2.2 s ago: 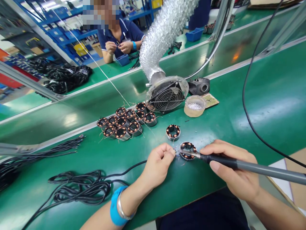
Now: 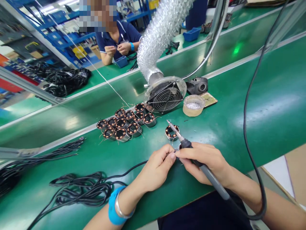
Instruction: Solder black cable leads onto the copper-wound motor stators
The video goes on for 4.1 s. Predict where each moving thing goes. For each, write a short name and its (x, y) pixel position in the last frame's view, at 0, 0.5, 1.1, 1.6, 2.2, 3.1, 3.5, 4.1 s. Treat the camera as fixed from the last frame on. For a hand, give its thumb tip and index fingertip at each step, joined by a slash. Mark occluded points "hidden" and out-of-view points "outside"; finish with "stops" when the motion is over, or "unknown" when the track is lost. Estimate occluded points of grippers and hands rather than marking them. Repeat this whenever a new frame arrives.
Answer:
soldering iron: (201, 165) (202, 165) (214, 160) (249, 177) (245, 191) (248, 160) (221, 134) (203, 158)
left hand: (177, 152)/(173, 161) (180, 152)/(171, 161) (182, 151)/(175, 160) (181, 152)/(176, 163) (182, 153)/(176, 164) (182, 154)/(176, 165) (182, 152)/(177, 163) (184, 155)/(177, 159)
right hand: (186, 156)/(177, 156) (186, 162)/(181, 156) (193, 152)/(189, 145) (221, 170)/(211, 163) (218, 179)/(203, 172) (220, 149)/(213, 141) (206, 128)/(200, 121) (188, 153)/(183, 150)

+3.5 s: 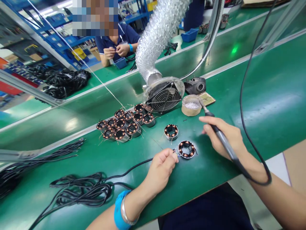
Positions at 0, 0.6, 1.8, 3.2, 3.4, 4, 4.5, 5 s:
soldering iron: (219, 133) (201, 157) (192, 154) (198, 144) (198, 145) (196, 146) stops
copper-wound motor stator: (186, 150) (185, 149) (184, 150) (195, 180) stops
copper-wound motor stator: (171, 132) (171, 132) (171, 132) (186, 144) stops
coiled black cable: (85, 190) (86, 190) (85, 190) (82, 196) stops
thin solder wire: (105, 86) (109, 85) (114, 80) (106, 84) (107, 83) (77, 60) (86, 63) (76, 62)
left hand: (181, 151)/(176, 162) (182, 154)/(176, 158) (179, 165)/(179, 159) (180, 137)/(175, 144) (182, 142)/(177, 148) (181, 145)/(177, 154) (178, 161)/(178, 164) (185, 155)/(182, 162)
right hand: (203, 127)/(198, 120) (187, 152)/(181, 149) (182, 149)/(174, 146) (189, 152)/(182, 138) stops

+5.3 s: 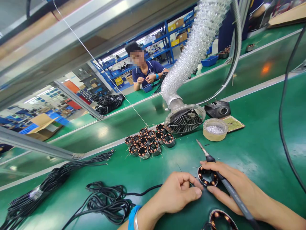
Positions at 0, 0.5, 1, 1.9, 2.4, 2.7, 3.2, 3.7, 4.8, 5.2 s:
soldering iron: (224, 182) (224, 182) (224, 182) (217, 178) (214, 176) (214, 177) (211, 181) (203, 178) (219, 173) (257, 184)
copper-wound motor stator: (208, 176) (208, 176) (208, 176) (200, 175) (198, 174) (200, 174) hidden hidden (204, 176) (207, 174)
coiled black cable: (109, 195) (108, 194) (107, 196) (118, 192) (114, 196) (114, 195) (116, 192) hidden (123, 184) (124, 185)
thin solder wire: (126, 98) (128, 97) (127, 98) (110, 115) (134, 103) (133, 104) (133, 106) hidden (136, 106) (143, 108)
left hand: (206, 192)/(202, 191) (186, 189)/(181, 185) (185, 188)/(181, 185) (190, 170)/(194, 183) (187, 171)/(189, 178) (189, 171)/(191, 179) (184, 168)/(185, 174) unknown
right hand: (214, 183)/(204, 168) (213, 184)/(203, 168) (213, 184)/(204, 168) (198, 175)/(191, 166) (196, 174)/(190, 163) (196, 173)/(191, 163) (193, 175)/(189, 164) (191, 172)/(180, 169) (201, 165)/(194, 160) (229, 175)/(219, 169)

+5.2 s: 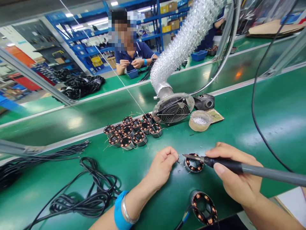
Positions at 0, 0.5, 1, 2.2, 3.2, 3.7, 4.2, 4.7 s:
soldering iron: (240, 167) (238, 161) (237, 160) (243, 186) (212, 165) (205, 169) (204, 167) (226, 177)
thin solder wire: (128, 92) (130, 95) (131, 96) (132, 98) (130, 96) (121, 97) stops
left hand: (177, 156)/(175, 160) (178, 156)/(177, 161) (180, 155)/(177, 161) (181, 155)/(178, 163) (181, 156)/(178, 164) (183, 160)/(179, 167) (180, 162)/(179, 168) (180, 163)/(180, 172)
right hand: (215, 162)/(208, 156) (214, 156)/(209, 154) (214, 155)/(209, 154) (217, 175)/(206, 168) (193, 155)/(186, 151) (190, 159)/(182, 157) (191, 162)/(185, 155) (205, 165)/(197, 157)

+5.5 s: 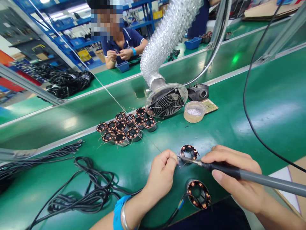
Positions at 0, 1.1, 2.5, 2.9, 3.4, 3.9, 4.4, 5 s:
soldering iron: (239, 174) (252, 180) (202, 177) (207, 170) (204, 165) (200, 169) (237, 176) (243, 176)
left hand: (176, 157)/(177, 166) (175, 158)/(177, 166) (178, 154)/(178, 170) (181, 153)/(174, 164) (179, 150)/(174, 164) (176, 154)/(178, 169) stops
right hand: (214, 170)/(205, 165) (224, 172)/(214, 163) (186, 163)/(177, 161) (189, 165)/(183, 157) (188, 156)/(183, 153) (185, 159)/(176, 157) (211, 164)/(202, 150) (215, 168)/(208, 163)

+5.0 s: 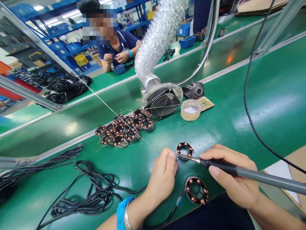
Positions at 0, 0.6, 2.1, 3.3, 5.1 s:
soldering iron: (236, 171) (235, 184) (226, 135) (196, 156) hidden
coiled black cable: (76, 207) (76, 207) (76, 207) (76, 207) (81, 218)
coiled black cable: (98, 181) (99, 181) (91, 188) (97, 180) (105, 180)
thin solder wire: (102, 100) (101, 101) (78, 75) (88, 93) (22, 153)
left hand: (173, 151)/(174, 166) (173, 151)/(174, 166) (173, 152)/(175, 165) (170, 150)/(169, 155) (52, 226)/(66, 209)
right hand: (211, 164)/(203, 160) (212, 175)/(202, 169) (205, 124)/(202, 116) (183, 152)/(177, 151) unknown

